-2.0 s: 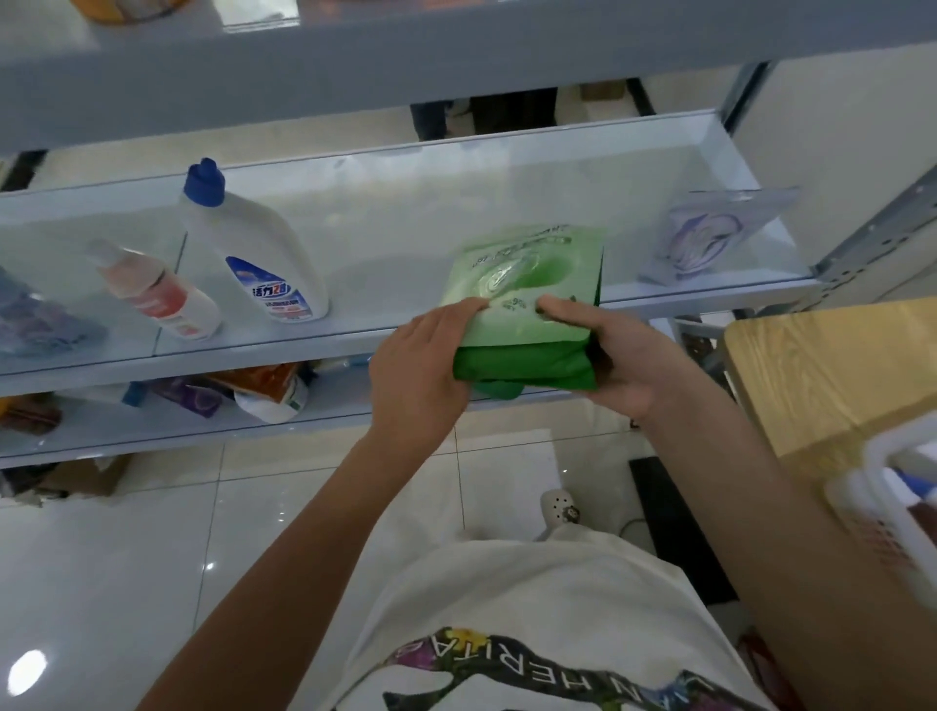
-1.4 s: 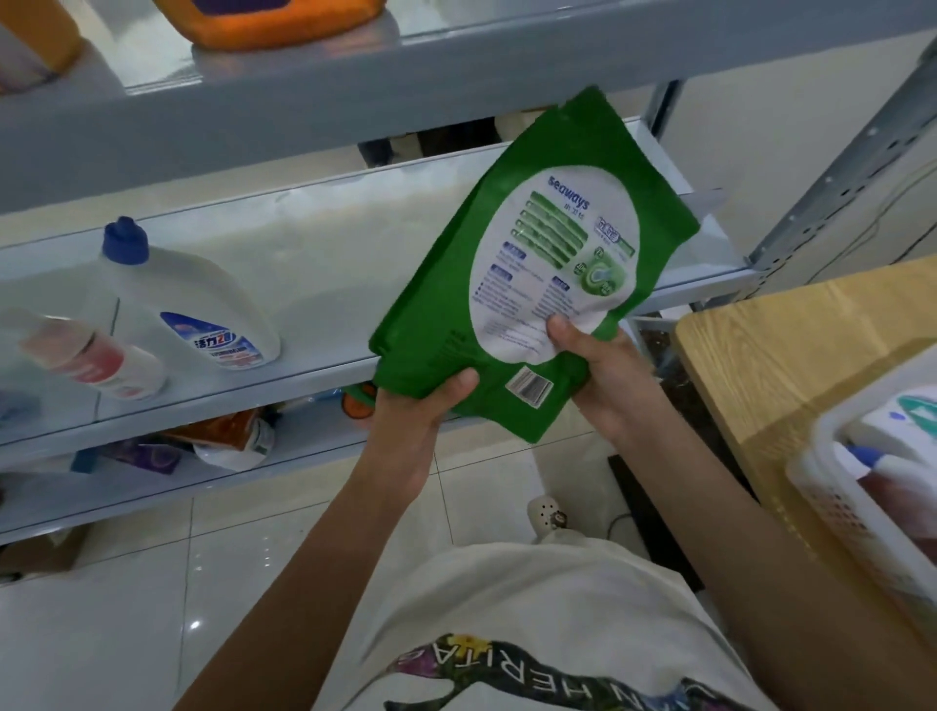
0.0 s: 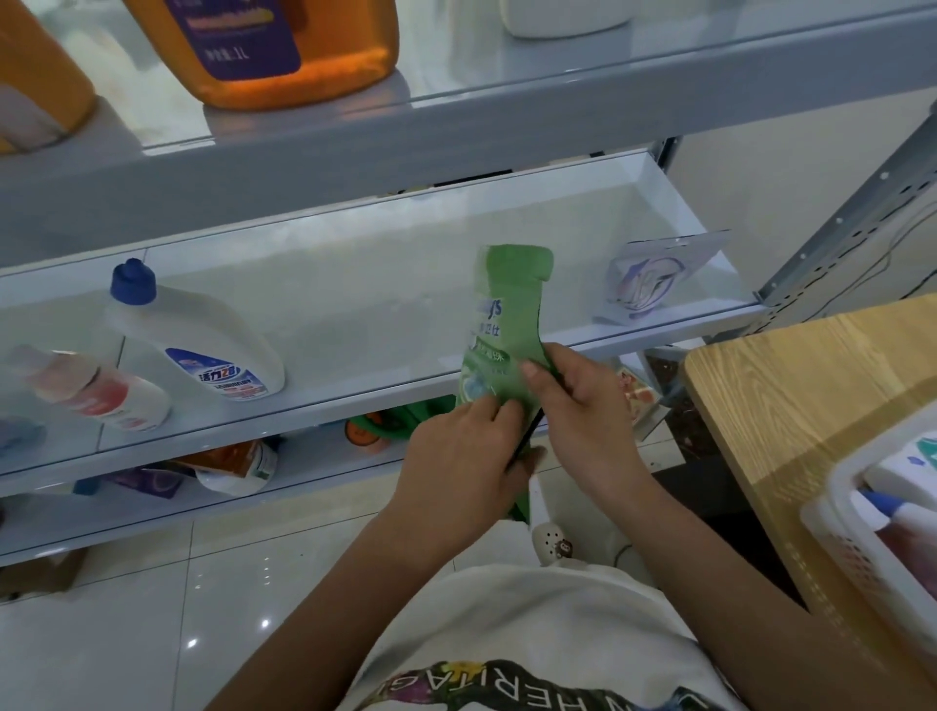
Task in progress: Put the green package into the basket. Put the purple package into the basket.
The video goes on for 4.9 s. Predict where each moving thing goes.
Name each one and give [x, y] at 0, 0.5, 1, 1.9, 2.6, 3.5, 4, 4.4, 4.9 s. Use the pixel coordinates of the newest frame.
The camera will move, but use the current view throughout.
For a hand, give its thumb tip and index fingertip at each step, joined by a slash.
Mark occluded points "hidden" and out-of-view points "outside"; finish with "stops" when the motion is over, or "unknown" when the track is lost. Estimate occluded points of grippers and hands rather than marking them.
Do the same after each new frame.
green Seaways pouch: [508, 359] [466, 406] [417, 467] outside outside outside outside stops
pale purple pouch: [656, 276] [656, 276] [656, 276] [656, 276] [656, 276] [656, 276] [656, 276] [656, 276] [596, 350]
left hand: [542, 450]/[512, 441] [488, 309]/[495, 301] [464, 355]/[473, 362] [899, 445]/[844, 444] outside/[916, 441] [792, 497]/[759, 425] [500, 400]/[471, 356] [508, 382]/[476, 342] [567, 323]/[545, 280]
right hand: [527, 361]/[502, 355] [531, 371]/[518, 378] [518, 384]/[504, 382] [915, 571]/outside outside outside [655, 402]/[646, 350] [681, 289]/[676, 234] [611, 329]/[633, 328]

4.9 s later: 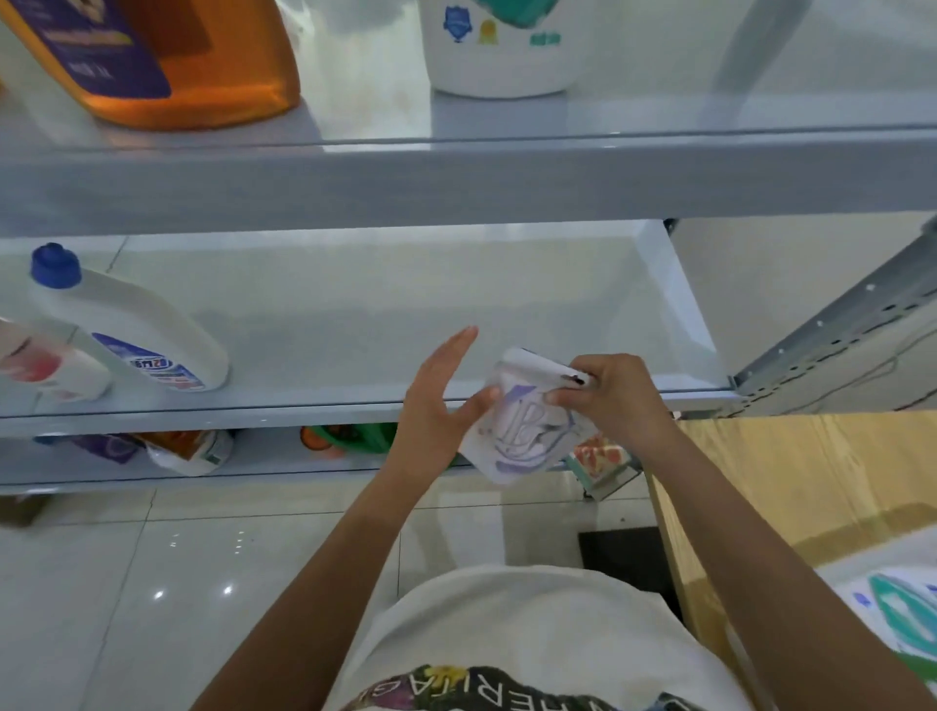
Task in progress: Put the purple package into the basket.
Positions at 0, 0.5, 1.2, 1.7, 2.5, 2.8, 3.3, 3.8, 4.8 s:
pale purple pouch: [524, 416] [479, 424] [492, 424] [493, 416] [491, 428] [486, 423] [487, 458] [479, 460] [443, 432]
left hand: [494, 384]/[480, 334] [462, 398]/[439, 419] [473, 443]/[454, 448] [487, 431]/[480, 388] [486, 454]/[477, 425] [472, 442]/[473, 413] [468, 450]/[484, 429] [460, 452]/[485, 433] [375, 429]/[363, 460]
right hand: [544, 397]/[565, 401] [486, 422]/[505, 380] [493, 416]/[472, 429] [491, 426]/[467, 431] [484, 439]/[466, 426] [476, 427]/[458, 414] [469, 427]/[477, 445] [458, 437]/[480, 449] [475, 454]/[498, 469]

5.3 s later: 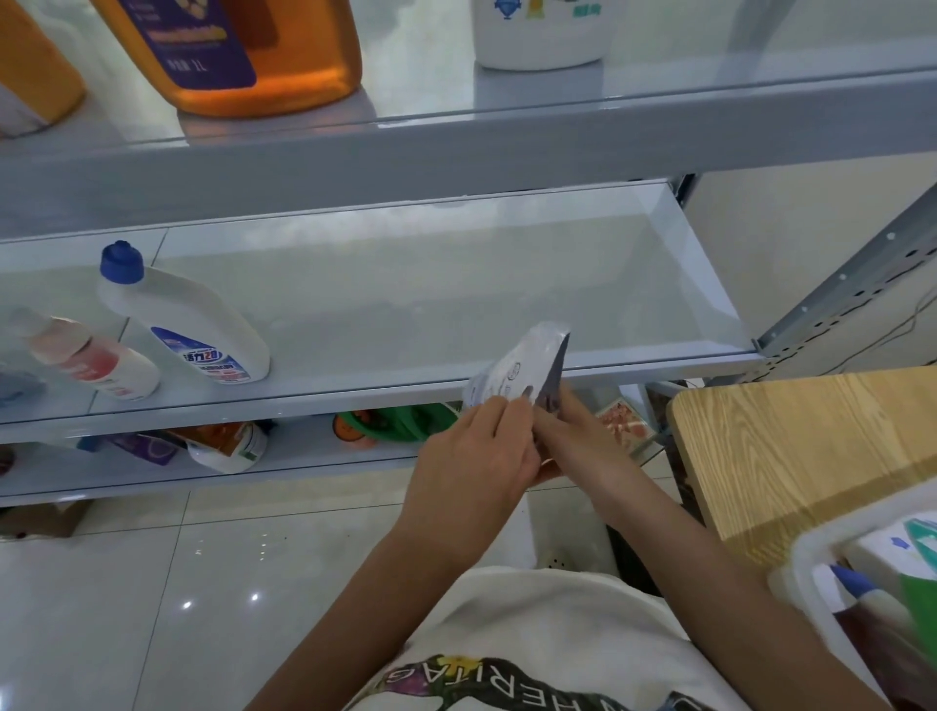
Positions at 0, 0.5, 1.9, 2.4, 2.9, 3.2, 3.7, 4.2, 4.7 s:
pale purple pouch: [524, 378] [516, 417] [498, 404] [475, 413] [481, 467] [533, 520] outside outside outside
white plastic basket: [871, 579] [871, 579] [871, 579] [871, 579] [871, 579] [871, 579] [871, 579] [871, 579] outside
left hand: [519, 425]/[520, 430] [502, 409]/[480, 379] [444, 359]/[442, 369] [462, 376]/[443, 385] [482, 456]/[470, 437] [545, 516]/[538, 510] outside outside outside
right hand: [508, 402]/[506, 398] [519, 413]/[514, 433] [553, 363]/[551, 353] [515, 389]/[516, 371] [518, 460]/[522, 438] [531, 524]/[531, 527] outside outside outside

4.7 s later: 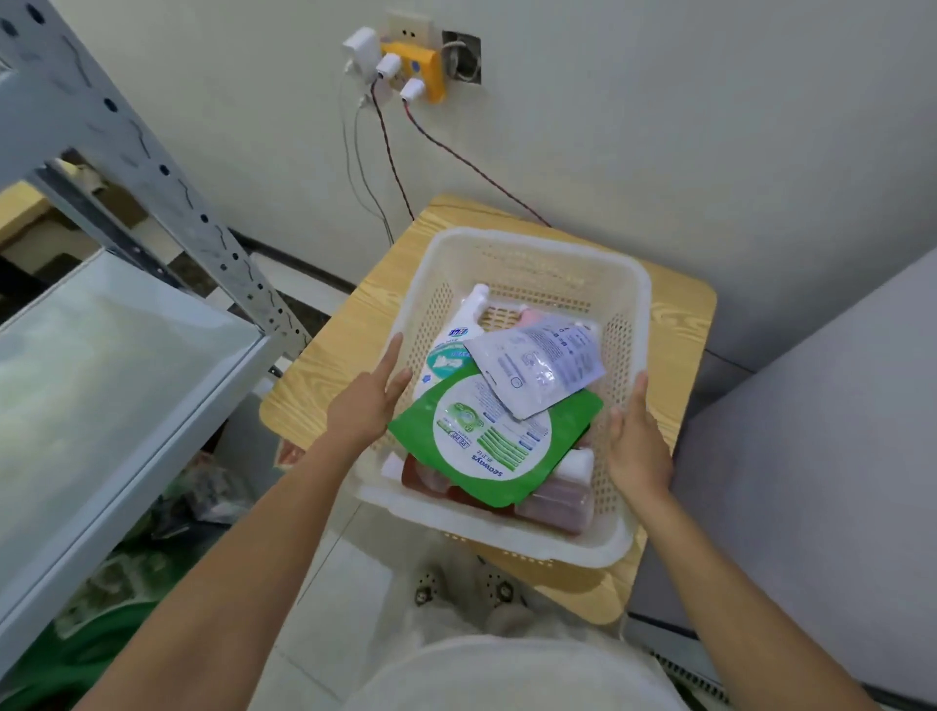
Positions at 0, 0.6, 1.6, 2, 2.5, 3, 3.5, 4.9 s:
green Seaways pouch: [495, 432] [474, 474] outside outside outside outside outside outside
pale purple pouch: [537, 364] [483, 382] outside outside hidden outside outside outside
white plastic basket: [512, 393] [468, 426] outside outside outside outside outside outside
left hand: [413, 367]/[399, 331] [354, 442]/[330, 410] outside outside outside outside outside outside
right hand: [613, 407]/[645, 371] [580, 404]/[592, 352] [378, 612]/[347, 557] outside outside outside outside outside

